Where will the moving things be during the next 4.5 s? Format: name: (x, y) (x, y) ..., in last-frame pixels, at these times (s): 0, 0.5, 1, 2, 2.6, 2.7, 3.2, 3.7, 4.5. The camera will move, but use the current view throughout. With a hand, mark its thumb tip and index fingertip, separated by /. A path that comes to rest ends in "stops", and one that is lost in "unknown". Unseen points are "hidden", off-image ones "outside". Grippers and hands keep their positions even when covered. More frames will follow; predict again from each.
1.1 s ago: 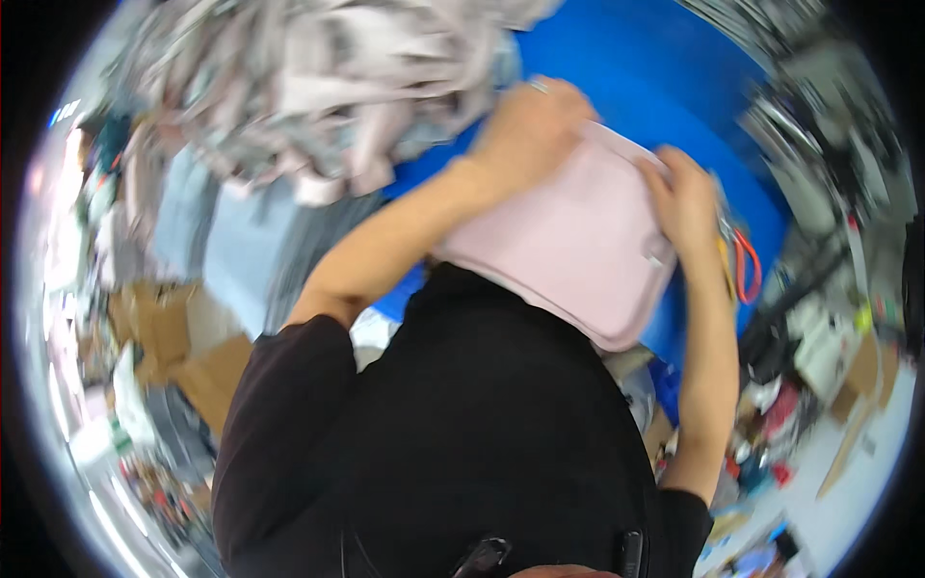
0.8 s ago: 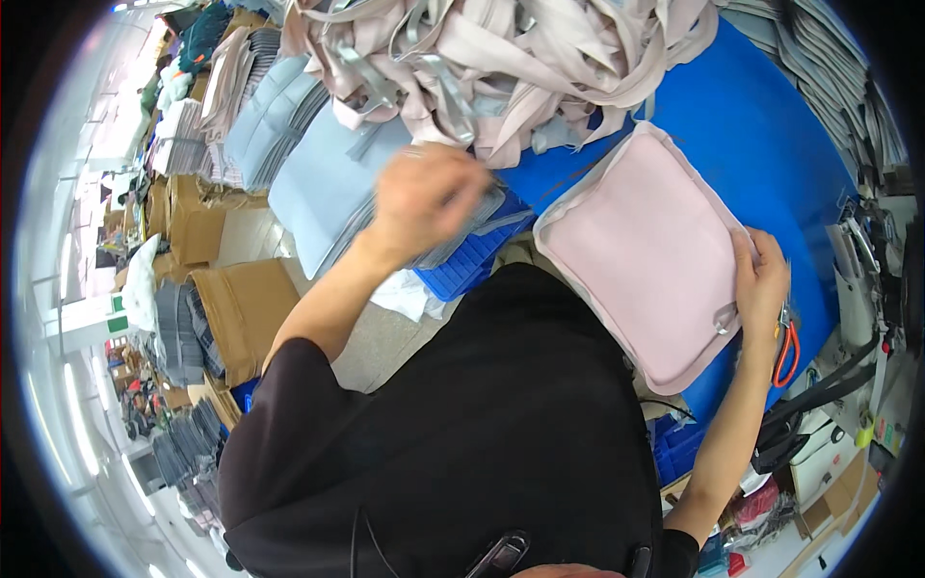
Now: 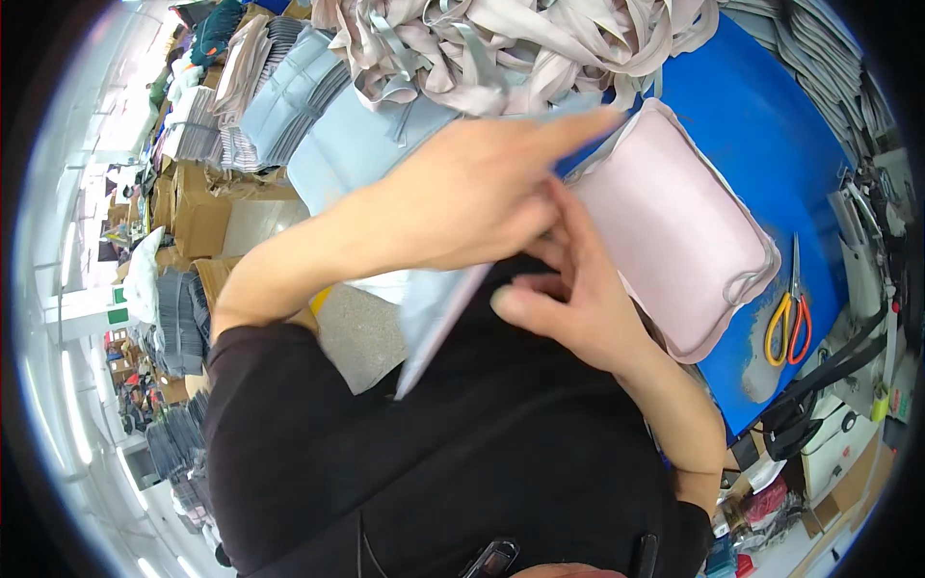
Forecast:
pink fabric pouch body: (672, 231) hidden hidden (747, 221) hidden hidden hidden hidden hidden
light blue fabric panel with pink backing: (445, 289) (681, 258) (657, 237) (706, 260) (725, 249) (750, 240) (777, 192) (778, 170) (790, 161)
left hand: (531, 189)/(608, 116) (710, 158)/(681, 151) (660, 116)/(650, 109) (688, 175)/(694, 162) (726, 142)/(726, 138) (762, 126)/(760, 119) (835, 143)/(824, 124) (833, 134)/(851, 142) (859, 172)/(864, 169)
right hand: (500, 301)/(546, 186) (750, 229)/(734, 250) (722, 204)/(727, 201) (756, 289)/(778, 301) (767, 282)/(793, 309) (783, 275)/(795, 279) (811, 241)/(798, 245) (832, 214)/(818, 213) (839, 212)/(824, 201)

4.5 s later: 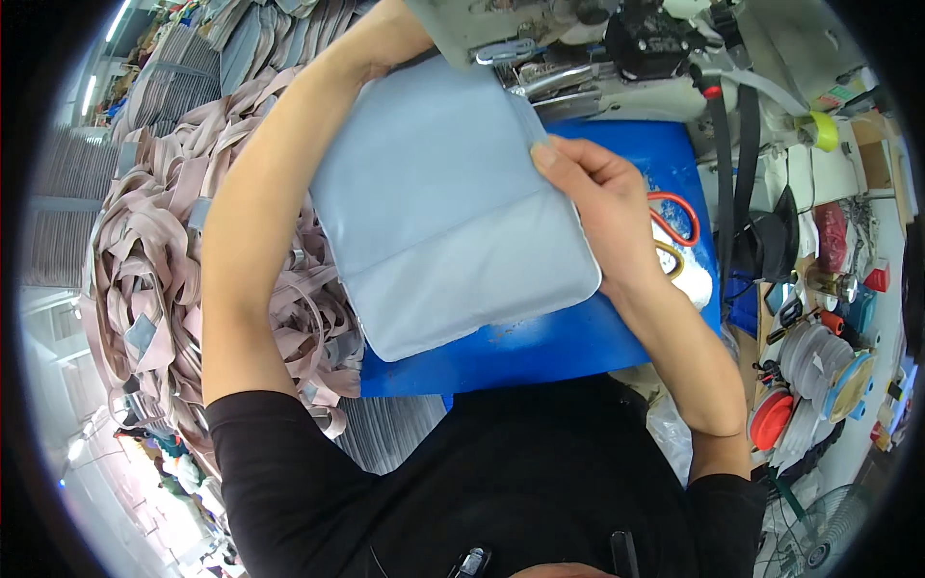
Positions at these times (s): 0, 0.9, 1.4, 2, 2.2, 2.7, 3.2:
pink fabric pouch body: hidden (505, 225) (486, 192) (464, 157) (448, 157) (470, 165) (423, 148)
light blue fabric panel with pink backing: (448, 202) (429, 123) (415, 115) (405, 104) (389, 80) (412, 109) (364, 104)
left hand: (519, 37)/(524, 16) (492, 185)/(486, 174) (525, 181)/(536, 183) (483, 167)/(451, 120) (460, 133)/(462, 141) (450, 163)/(438, 158) (518, 229)/(521, 219)
right hand: (537, 148)/(524, 148) (511, 183)/(532, 152) (539, 163)/(525, 156) (502, 97)/(506, 100) (513, 101)/(515, 105) (511, 100)/(516, 113) (501, 129)/(510, 126)

